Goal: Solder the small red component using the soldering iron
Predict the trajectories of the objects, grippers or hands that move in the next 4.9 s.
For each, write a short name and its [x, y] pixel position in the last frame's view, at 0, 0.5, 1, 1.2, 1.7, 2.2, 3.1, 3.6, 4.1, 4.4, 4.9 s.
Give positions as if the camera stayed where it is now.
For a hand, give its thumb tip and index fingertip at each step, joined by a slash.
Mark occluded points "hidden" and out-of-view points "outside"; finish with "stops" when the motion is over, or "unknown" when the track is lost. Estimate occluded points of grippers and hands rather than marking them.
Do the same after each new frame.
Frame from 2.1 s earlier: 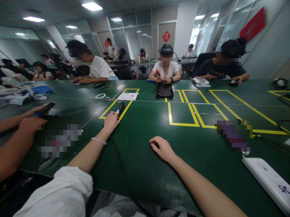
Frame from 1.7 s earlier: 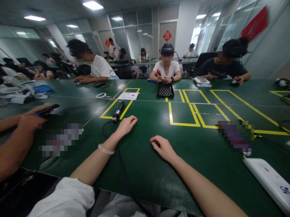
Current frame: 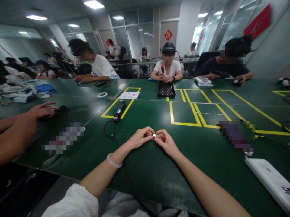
black and blue corded soldering tool: [120, 110] [120, 110] [123, 112] [123, 112] [143, 123] [153, 127] [142, 119] [122, 109] [121, 107] stops
left hand: [154, 137]/[155, 135] [132, 119]/[131, 114] unknown
right hand: [155, 138]/[156, 135] [155, 138]/[155, 138] [154, 139]/[154, 138] [154, 139]/[154, 138] [154, 140]/[154, 139] [155, 142]/[155, 139] [156, 141]/[153, 140] [156, 141]/[153, 141] [156, 141]/[153, 142] [156, 141]/[153, 142] [154, 142]/[153, 138]

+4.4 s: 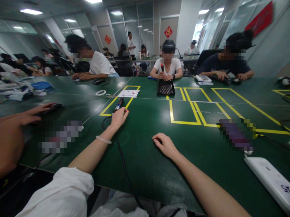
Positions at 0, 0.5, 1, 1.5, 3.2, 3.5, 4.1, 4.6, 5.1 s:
black and blue corded soldering tool: [119, 105] [119, 105] [119, 105] [119, 105] hidden [127, 113] [149, 126] stops
left hand: [128, 113]/[128, 112] [153, 136]/[157, 129] [153, 139]/[154, 136] [153, 139]/[155, 135] unknown

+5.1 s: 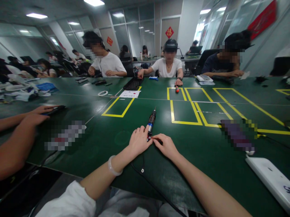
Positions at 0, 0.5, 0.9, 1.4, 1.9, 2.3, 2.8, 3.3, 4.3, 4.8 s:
black and blue corded soldering tool: [150, 125] [137, 118] [122, 109] [119, 106] [119, 109] [119, 109] [119, 109] [119, 109] [120, 108] [128, 112]
small red component: hidden hidden hidden hidden [149, 129] [153, 139] stops
left hand: [151, 138]/[150, 127] [139, 127]/[136, 119] [126, 116]/[121, 111] [122, 114]/[119, 112] [149, 126]/[151, 127] [155, 135]/[159, 130] [154, 135]/[158, 129] [155, 138]/[156, 135] [120, 120]/[117, 112] [134, 123]/[128, 116]
right hand: [154, 141]/[151, 139] [155, 141]/[152, 141] [155, 141]/[152, 142] [154, 141]/[152, 142] [155, 139]/[156, 142] [154, 140]/[153, 137] [155, 138]/[155, 136] [157, 134]/[158, 140] [155, 138]/[155, 137] [155, 138]/[155, 137]

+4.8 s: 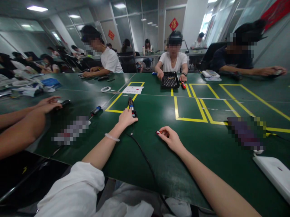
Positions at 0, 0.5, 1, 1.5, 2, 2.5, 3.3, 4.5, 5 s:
black and blue corded soldering tool: [131, 108] [153, 120] [156, 123] [157, 120] [150, 114] [128, 104] [121, 104] stops
left hand: [138, 119]/[132, 112] [157, 137]/[154, 124] [159, 141]/[158, 125] [159, 134]/[156, 124] [151, 124]/[147, 116] [131, 111]/[126, 106] [132, 109]/[132, 108] [158, 135]/[160, 128] [158, 136]/[159, 133]

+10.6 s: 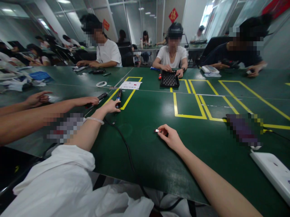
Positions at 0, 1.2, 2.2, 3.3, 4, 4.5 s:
black and blue corded soldering tool: [119, 99] [156, 120] [151, 114] [119, 97] [118, 99] [118, 99]
small red component: [157, 131] [159, 131] hidden hidden [145, 117] [158, 132]
left hand: [121, 109]/[120, 102] [159, 139]/[159, 125] [151, 126]/[151, 117] [122, 106]/[118, 102] [146, 113]/[148, 114] [159, 130]/[161, 126]

